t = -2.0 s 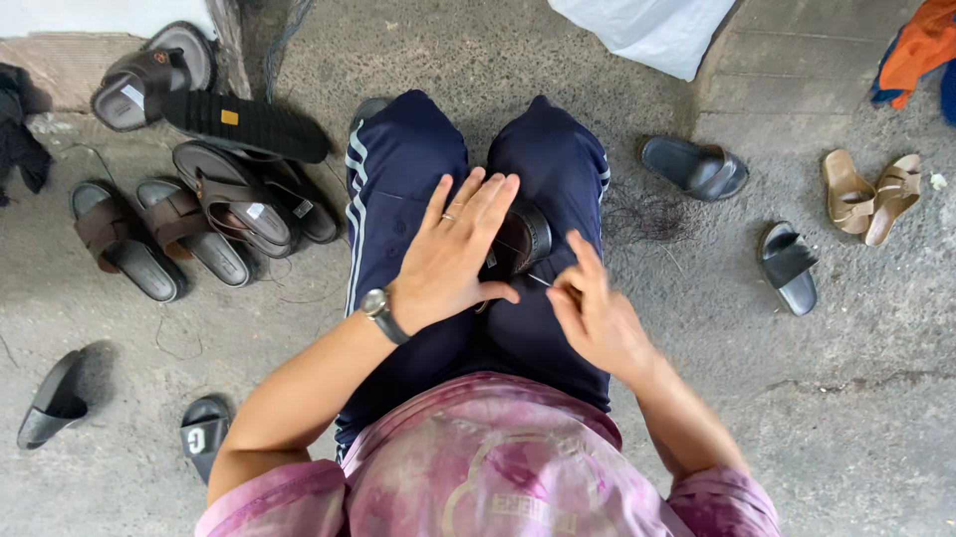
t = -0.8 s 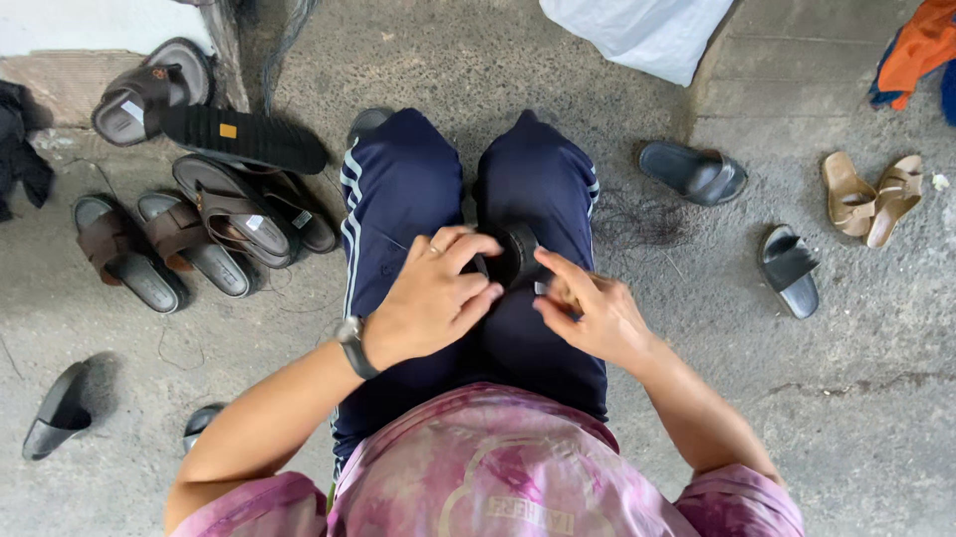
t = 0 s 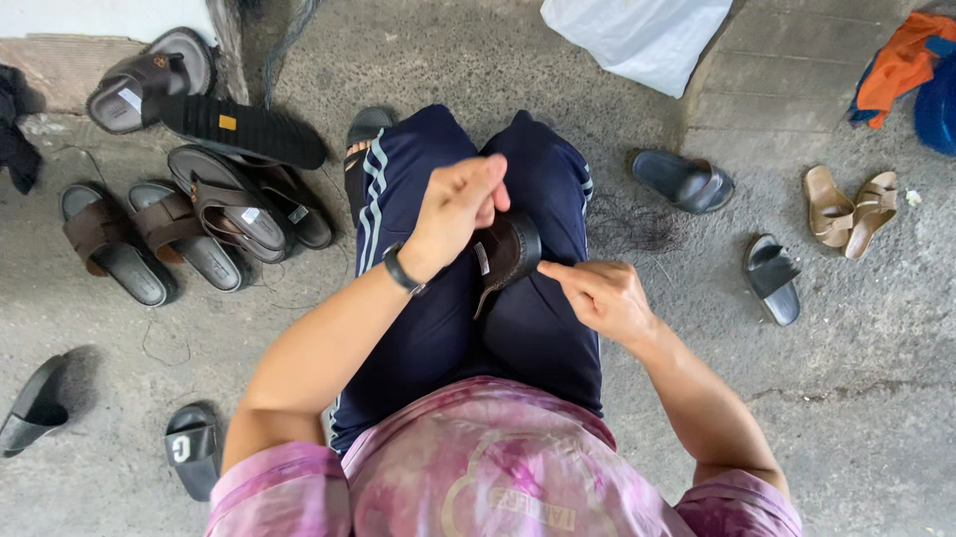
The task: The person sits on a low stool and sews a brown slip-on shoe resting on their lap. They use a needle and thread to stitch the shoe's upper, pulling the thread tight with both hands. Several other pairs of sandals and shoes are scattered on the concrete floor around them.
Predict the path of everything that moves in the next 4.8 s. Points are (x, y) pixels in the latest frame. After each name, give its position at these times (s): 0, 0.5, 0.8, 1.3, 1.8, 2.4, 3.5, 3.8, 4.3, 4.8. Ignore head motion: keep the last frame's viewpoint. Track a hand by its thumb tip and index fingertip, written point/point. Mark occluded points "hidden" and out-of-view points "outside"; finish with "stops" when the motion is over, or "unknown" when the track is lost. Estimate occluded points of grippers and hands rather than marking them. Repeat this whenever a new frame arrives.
brown leather sandal with black sole: (506, 251) (506, 251) (506, 251) (517, 243) (516, 236) (510, 233) (513, 241) (526, 248) (507, 250) (507, 250)
stitching awl with wooden handle: (557, 273) (559, 266) (556, 279) (545, 261) (543, 268) (546, 261) (560, 292) (624, 323) (769, 244) (552, 269)
thin dark sewing thread: hidden hidden (422, 236) (392, 247) hidden hidden (527, 288) (560, 293) (452, 241) (438, 243)
left hand: (503, 163)/(512, 204) (518, 205)/(532, 213) (284, 180)/(285, 175) (516, 277)/(520, 210) (519, 286)/(514, 269) (532, 284)/(535, 253) (516, 299)/(537, 249) (546, 258)/(542, 241) (378, 204)/(382, 164) (475, 181)/(486, 200)
right hand: (569, 274)/(539, 267) (565, 264)/(550, 241) (571, 285)/(557, 271) (572, 276)/(543, 257) (540, 280)/(540, 259) (572, 291)/(544, 267) (543, 294)/(543, 289) (611, 332)/(611, 341) (744, 266)/(747, 231) (551, 237)/(517, 232)

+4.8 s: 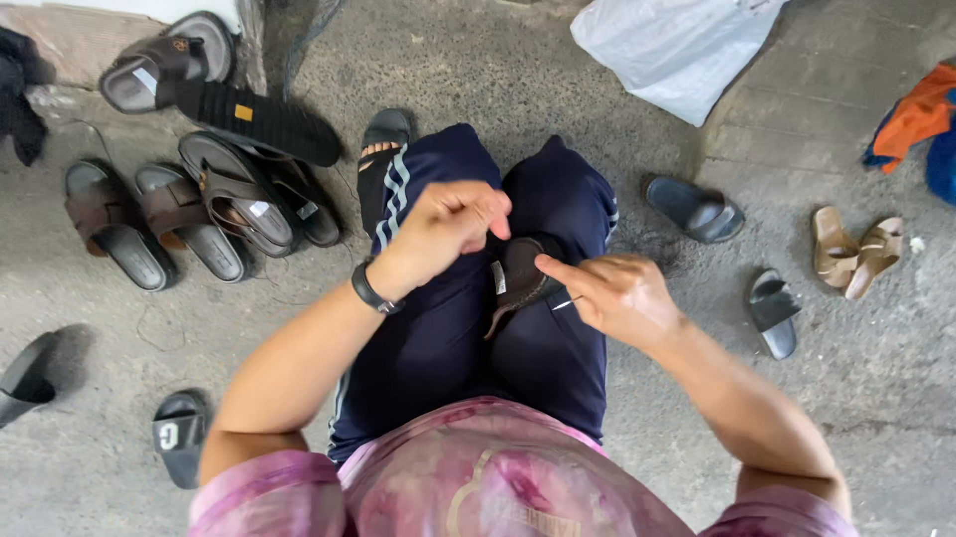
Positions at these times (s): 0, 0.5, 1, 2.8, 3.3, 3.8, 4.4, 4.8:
brown leather sandal with black sole: (524, 273) (524, 273) (541, 261) (521, 285) (521, 285) (511, 266) (516, 264) (525, 259)
stitching awl with wooden handle: (574, 301) (566, 287) (559, 275) hidden (571, 304) (586, 301) (604, 289) (566, 279)
thin dark sewing thread: (456, 260) (442, 260) (413, 257) (444, 245) hidden hidden hidden hidden
left hand: (506, 207)/(515, 227) (344, 184)/(345, 160) (549, 290)/(542, 253) (343, 175)/(331, 171) (510, 240)/(520, 254) (518, 286)/(511, 291) (453, 230)/(463, 236) (519, 286)/(513, 250)
right hand: (575, 268)/(541, 260) (595, 301)/(561, 280) (576, 286)/(568, 280) (896, 275)/(882, 276) (575, 273)/(545, 267) (584, 278)/(554, 265) (598, 304)/(594, 274) (595, 289)/(562, 274)

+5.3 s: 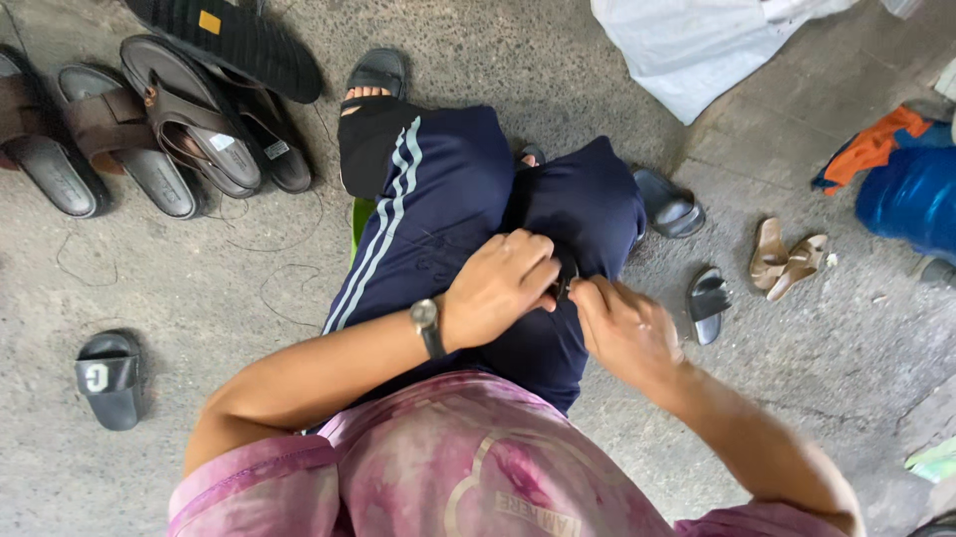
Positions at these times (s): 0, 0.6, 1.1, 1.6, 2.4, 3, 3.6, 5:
brown leather sandal with black sole: (556, 268) (549, 265) (544, 278) (544, 274) (544, 274) (552, 273) (526, 280) (542, 270)
stitching awl with wooden handle: (577, 289) (588, 303) (611, 331) (614, 319) (617, 301) (576, 284) (569, 284) (581, 297)
thin dark sewing thread: hidden hidden hidden (456, 239) (459, 210) (461, 187) hidden (554, 299)
left hand: (562, 305)/(551, 275) (578, 309)/(587, 268) (532, 324)/(554, 249) (366, 156)/(353, 151) (523, 295)/(531, 306) (558, 305)/(546, 267) (394, 197)/(415, 162) (543, 293)/(552, 289)
right hand: (582, 299)/(578, 294) (617, 320)/(588, 296) (575, 324)/(563, 322) (847, 273)/(830, 278) (588, 306)/(592, 274) (609, 297)/(578, 278) (581, 308)/(572, 283) (577, 305)/(578, 290)

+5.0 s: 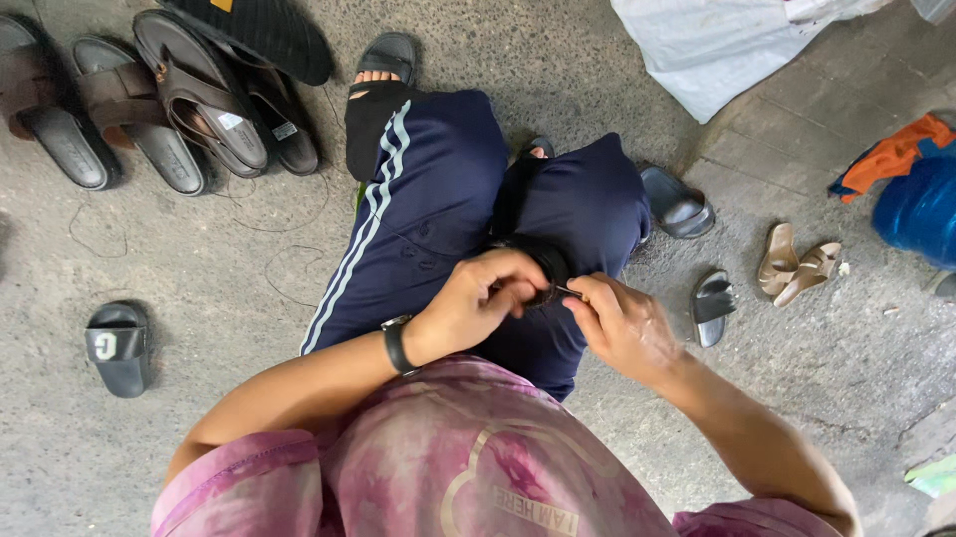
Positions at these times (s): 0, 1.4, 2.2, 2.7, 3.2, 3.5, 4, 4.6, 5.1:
brown leather sandal with black sole: (535, 265) (531, 270) (526, 260) (537, 270) (536, 276) (479, 289) (512, 320) (519, 312) (519, 314)
stitching awl with wooden handle: (575, 294) hidden (607, 285) (568, 273) (559, 289) (566, 371) (552, 363) (566, 389) (580, 414)
thin dark sewing thread: (547, 295) (454, 228) hidden hidden hidden hidden hidden (443, 286) (558, 391)
left hand: (535, 289)/(544, 285) (335, 146)/(338, 144) (537, 300)/(554, 273) (532, 294)/(527, 256) (548, 315)/(542, 276) (547, 370)/(552, 359) (532, 408)/(529, 404) (552, 382)/(576, 363) (519, 377)/(552, 341)

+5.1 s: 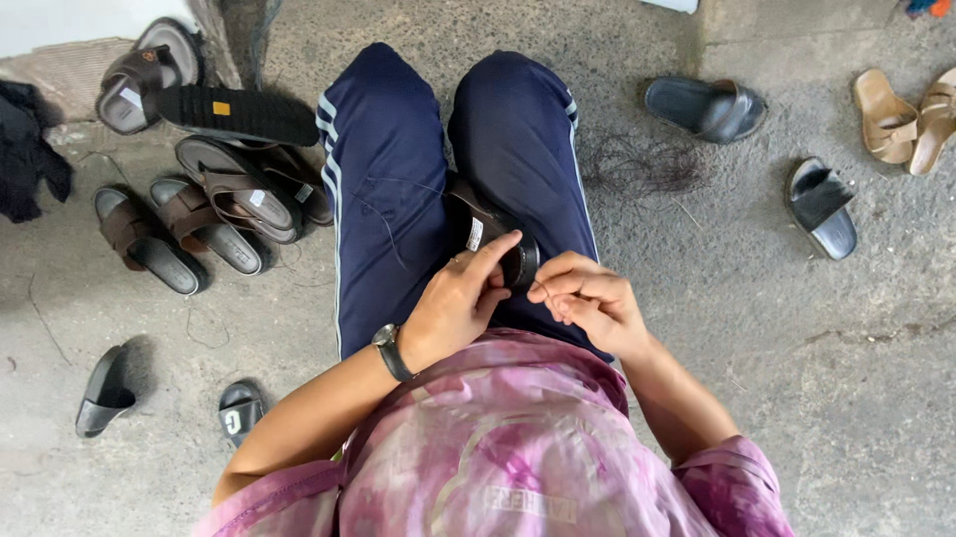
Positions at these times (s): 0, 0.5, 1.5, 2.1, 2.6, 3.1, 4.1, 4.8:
brown leather sandal with black sole: (496, 239) (493, 245) (493, 245) (494, 235) (464, 238) (485, 232) (474, 237) (474, 237)
stitching awl with wooden handle: (568, 301) (566, 293) (562, 274) (537, 263) (531, 275) (602, 283) (861, 253) (546, 260)
thin dark sewing thread: (541, 288) (531, 298) hidden (375, 235) (384, 219) (554, 275) (415, 233) (523, 275)
left hand: (510, 297)/(519, 241) (470, 264)/(452, 256) (479, 279)/(495, 279) (516, 282)/(512, 246) (486, 292)/(497, 288) (523, 279)/(532, 259) (317, 210)/(323, 186) (499, 284)/(512, 263)
right hand: (547, 304)/(531, 300) (673, 334)/(665, 314) (537, 284)/(533, 247) (576, 280)/(539, 263) (537, 284)/(529, 270) (639, 315)/(584, 275) (829, 231)/(816, 205) (521, 261)/(506, 243)

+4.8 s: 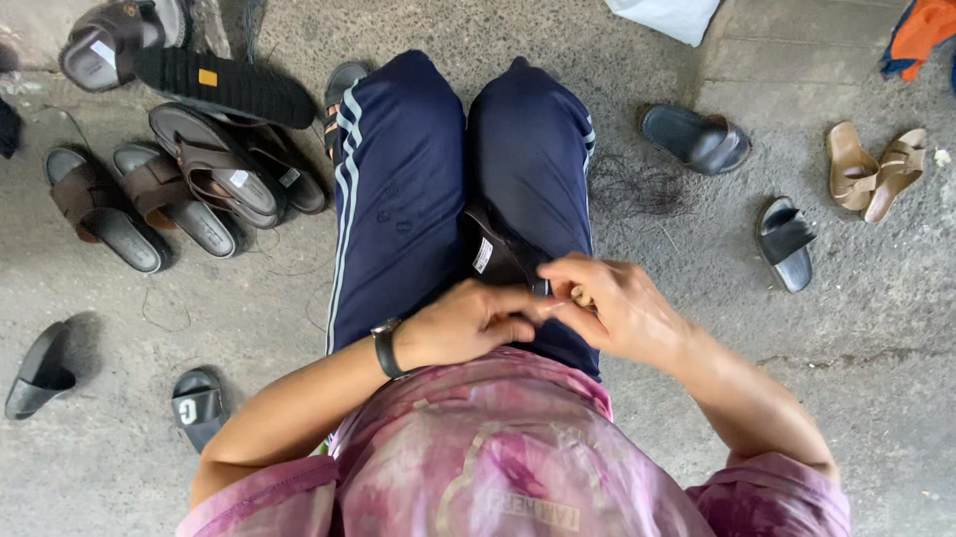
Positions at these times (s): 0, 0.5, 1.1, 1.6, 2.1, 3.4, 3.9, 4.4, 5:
brown leather sandal with black sole: (505, 257) (504, 264) (499, 259) (509, 253) (509, 265) (500, 275) (500, 275) (500, 275) (508, 269)
stitching awl with wooden handle: (577, 295) (550, 292) (549, 294) (568, 301) (592, 310) (702, 281) (570, 322) (557, 298) (549, 295)
thin dark sewing thread: (547, 304) (398, 247) hidden hidden (538, 295) (562, 287) hidden hidden (384, 257)
left hand: (522, 312)/(537, 292) (517, 309)/(512, 277) (526, 332)/(517, 336) (555, 305)/(561, 278) (507, 327)/(518, 265) (441, 242)/(434, 249) (494, 309)/(478, 326) (456, 277)/(456, 283) (534, 314)/(523, 276)
right hand: (550, 293)/(537, 274) (587, 299)/(552, 288) (553, 304)/(550, 290) (620, 324)/(566, 290) (565, 320)/(552, 315) (714, 249)/(703, 251) (562, 294)/(533, 284) (556, 312)/(546, 282) (587, 296)/(550, 288)

